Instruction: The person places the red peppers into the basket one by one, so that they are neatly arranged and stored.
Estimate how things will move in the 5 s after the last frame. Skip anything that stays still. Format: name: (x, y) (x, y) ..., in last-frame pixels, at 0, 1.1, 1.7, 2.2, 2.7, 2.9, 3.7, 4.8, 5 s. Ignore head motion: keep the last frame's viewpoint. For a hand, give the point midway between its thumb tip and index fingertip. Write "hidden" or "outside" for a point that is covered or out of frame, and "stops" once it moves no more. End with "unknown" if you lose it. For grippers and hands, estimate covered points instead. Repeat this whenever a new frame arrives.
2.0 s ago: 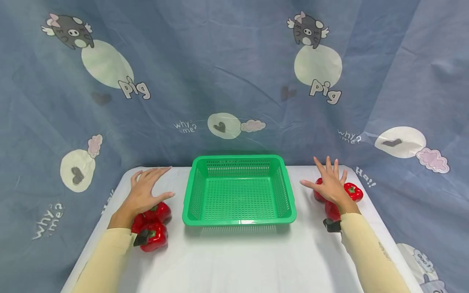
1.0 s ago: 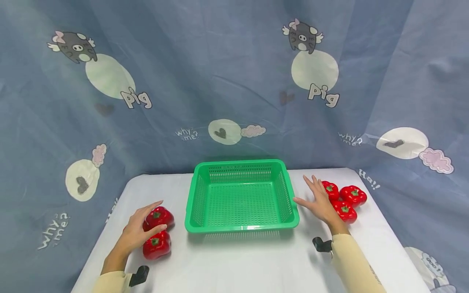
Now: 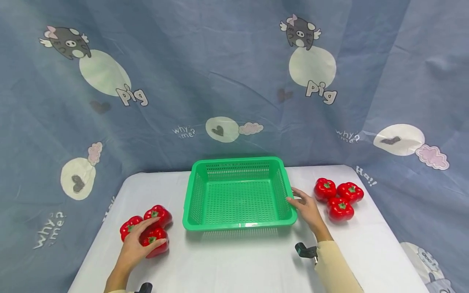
red bell pepper: (154, 242) (154, 241) (154, 241) (155, 238) (152, 221) (155, 215) (169, 187) (204, 172) (208, 173)
left hand: (156, 228) (155, 239) (155, 240) (155, 233) (154, 214) (155, 209) (166, 183) (203, 167) (206, 169)

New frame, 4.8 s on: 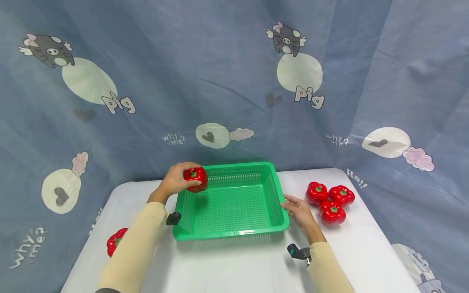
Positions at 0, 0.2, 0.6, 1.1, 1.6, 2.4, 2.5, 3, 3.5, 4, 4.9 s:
red bell pepper: (195, 179) (198, 180) (202, 182) (202, 186) stops
left hand: (193, 174) (197, 176) (201, 179) (203, 183) (203, 183) (200, 181) (197, 182) (176, 192) (138, 212) (127, 226) (126, 235)

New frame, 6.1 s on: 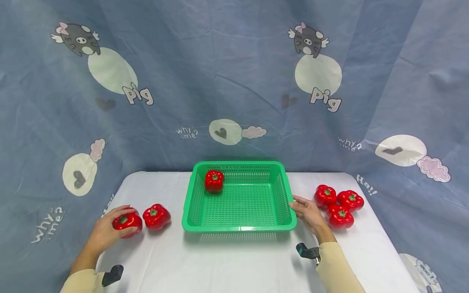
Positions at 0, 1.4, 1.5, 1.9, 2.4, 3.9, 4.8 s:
red bell pepper: (128, 223) (145, 187) (148, 185) (162, 179) (181, 173) (226, 162) (234, 170)
left hand: (130, 218) (145, 186) (148, 184) (161, 178) (182, 170) (226, 164) (234, 172)

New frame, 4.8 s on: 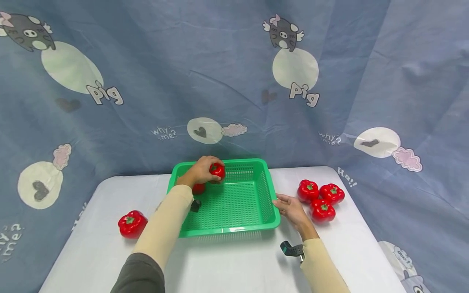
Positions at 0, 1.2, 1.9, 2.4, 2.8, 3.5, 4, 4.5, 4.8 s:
red bell pepper: (215, 171) (215, 180) stops
left hand: (215, 172) (217, 180) (211, 179) (203, 181) (185, 184) (149, 203) (137, 216) (136, 223) (137, 223)

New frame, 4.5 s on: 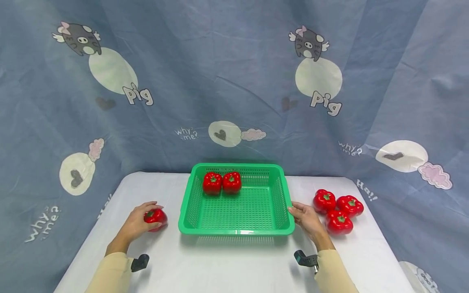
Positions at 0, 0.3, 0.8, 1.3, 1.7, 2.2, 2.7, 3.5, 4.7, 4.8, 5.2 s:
red bell pepper: (155, 219) (156, 218) (157, 216) (159, 210) (159, 205) (158, 198) (156, 195) (176, 188) (219, 172) (222, 171) (238, 169)
left hand: (155, 216) (157, 216) (157, 214) (160, 209) (158, 203) (157, 196) (156, 192) (176, 189) (217, 175) (220, 173) (235, 171)

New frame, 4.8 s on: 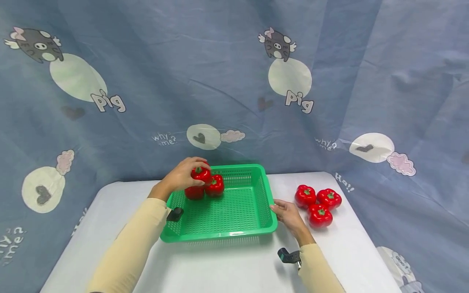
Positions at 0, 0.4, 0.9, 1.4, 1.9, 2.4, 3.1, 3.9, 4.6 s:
red bell pepper: (201, 175) (218, 172) (231, 172) (234, 176) (235, 182) stops
left hand: (201, 177) (216, 174) (230, 174) (233, 178) (235, 183) (235, 187) (236, 186) (215, 181) (190, 186)

